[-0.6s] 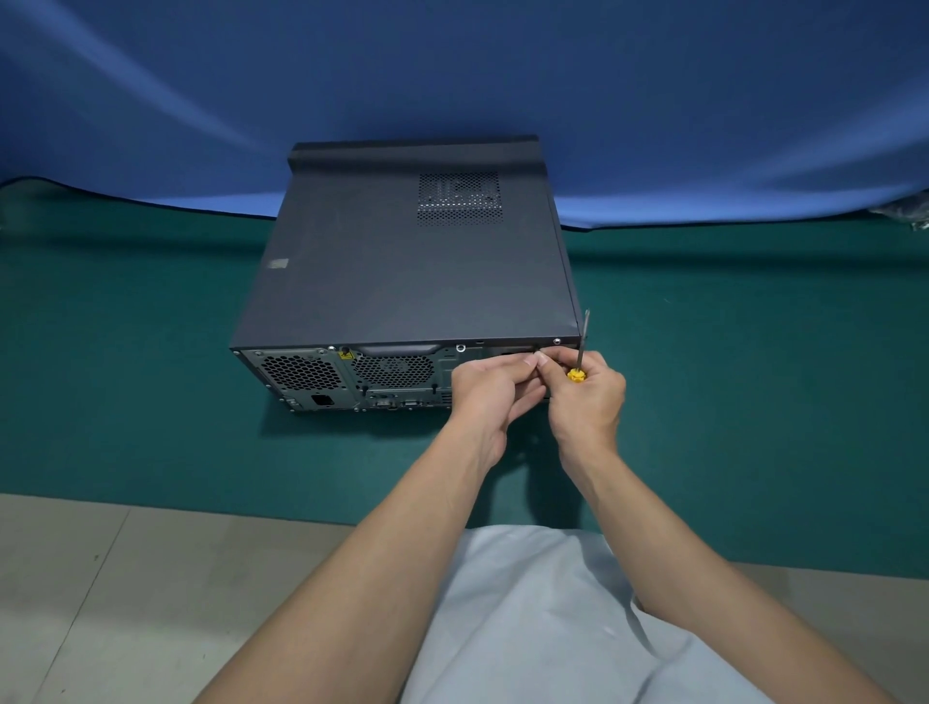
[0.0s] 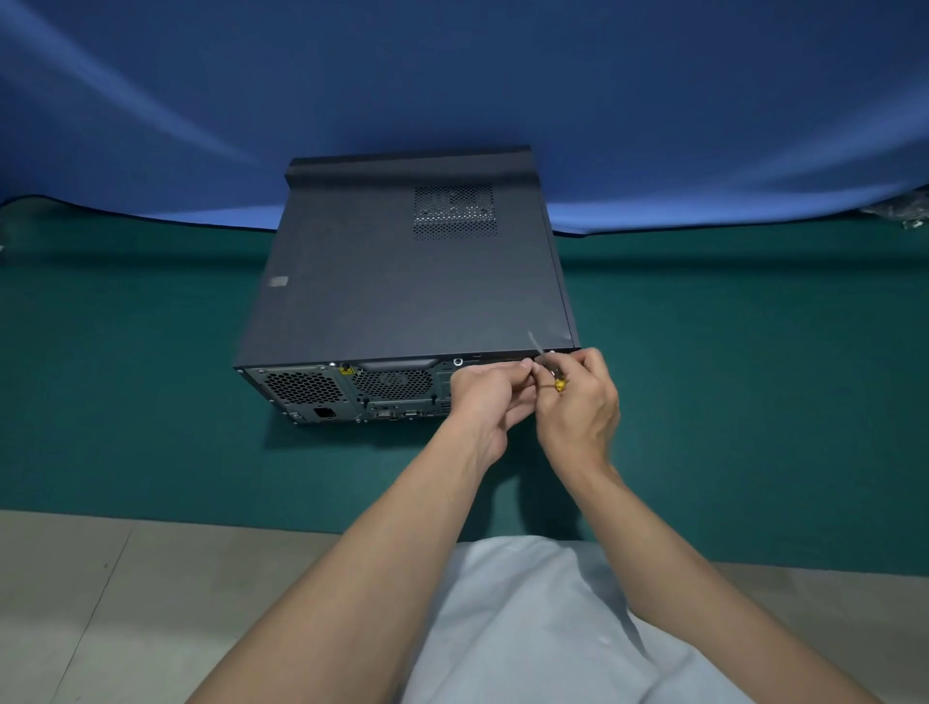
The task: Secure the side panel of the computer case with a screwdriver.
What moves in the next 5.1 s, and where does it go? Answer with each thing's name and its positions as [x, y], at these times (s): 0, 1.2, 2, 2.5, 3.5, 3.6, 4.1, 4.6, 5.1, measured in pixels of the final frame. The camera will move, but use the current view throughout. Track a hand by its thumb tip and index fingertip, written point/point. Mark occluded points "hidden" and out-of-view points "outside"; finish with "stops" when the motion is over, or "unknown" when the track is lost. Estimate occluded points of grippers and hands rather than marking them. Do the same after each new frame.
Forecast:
yellow-handled screwdriver: [553, 373] [549, 423] [543, 428] [561, 428] [544, 436] [552, 431] [544, 421] stops
left hand: [532, 373]/[540, 370] [536, 369]/[540, 370] [543, 368]/[546, 372] [554, 375]/[549, 374] [555, 373]/[542, 371] [555, 373]/[542, 370] [551, 373]/[550, 373] [550, 372]/[545, 373] [534, 357]/[534, 381]
right hand: [540, 363]/[540, 361] [535, 421]/[520, 428] [542, 403]/[529, 422] [554, 420]/[547, 455] [550, 408]/[531, 439] [539, 418]/[547, 442] [545, 413]/[533, 413] [542, 413]/[527, 444] [539, 407]/[536, 434]

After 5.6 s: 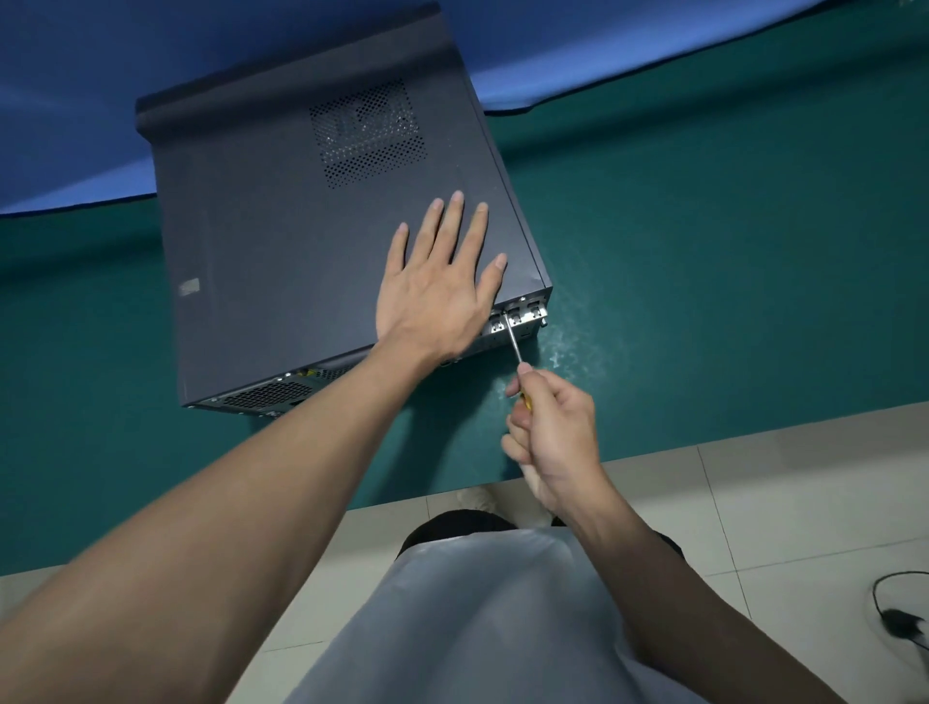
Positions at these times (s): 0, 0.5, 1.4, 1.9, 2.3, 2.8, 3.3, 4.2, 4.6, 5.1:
yellow-handled screwdriver: [524, 388] [520, 370] [536, 390] [535, 383] [532, 382] [522, 382] [532, 362] [525, 388] [519, 349] [600, 342]
left hand: [495, 257]/[475, 203] [494, 255]/[474, 201] [505, 349]/[507, 347] [498, 272]/[516, 219] [496, 271]/[517, 222] [498, 268]/[519, 221] [499, 267]/[520, 219] [501, 266]/[519, 220] [500, 268]/[520, 222] [475, 211]/[461, 159]
right hand: [519, 368]/[515, 397] [513, 352]/[520, 399] [554, 349]/[525, 393] [523, 375]/[528, 408] [528, 369]/[522, 406] [528, 366]/[516, 391] [528, 350]/[531, 380] [499, 356]/[508, 374] [513, 331]/[512, 367] [569, 302]/[561, 327]

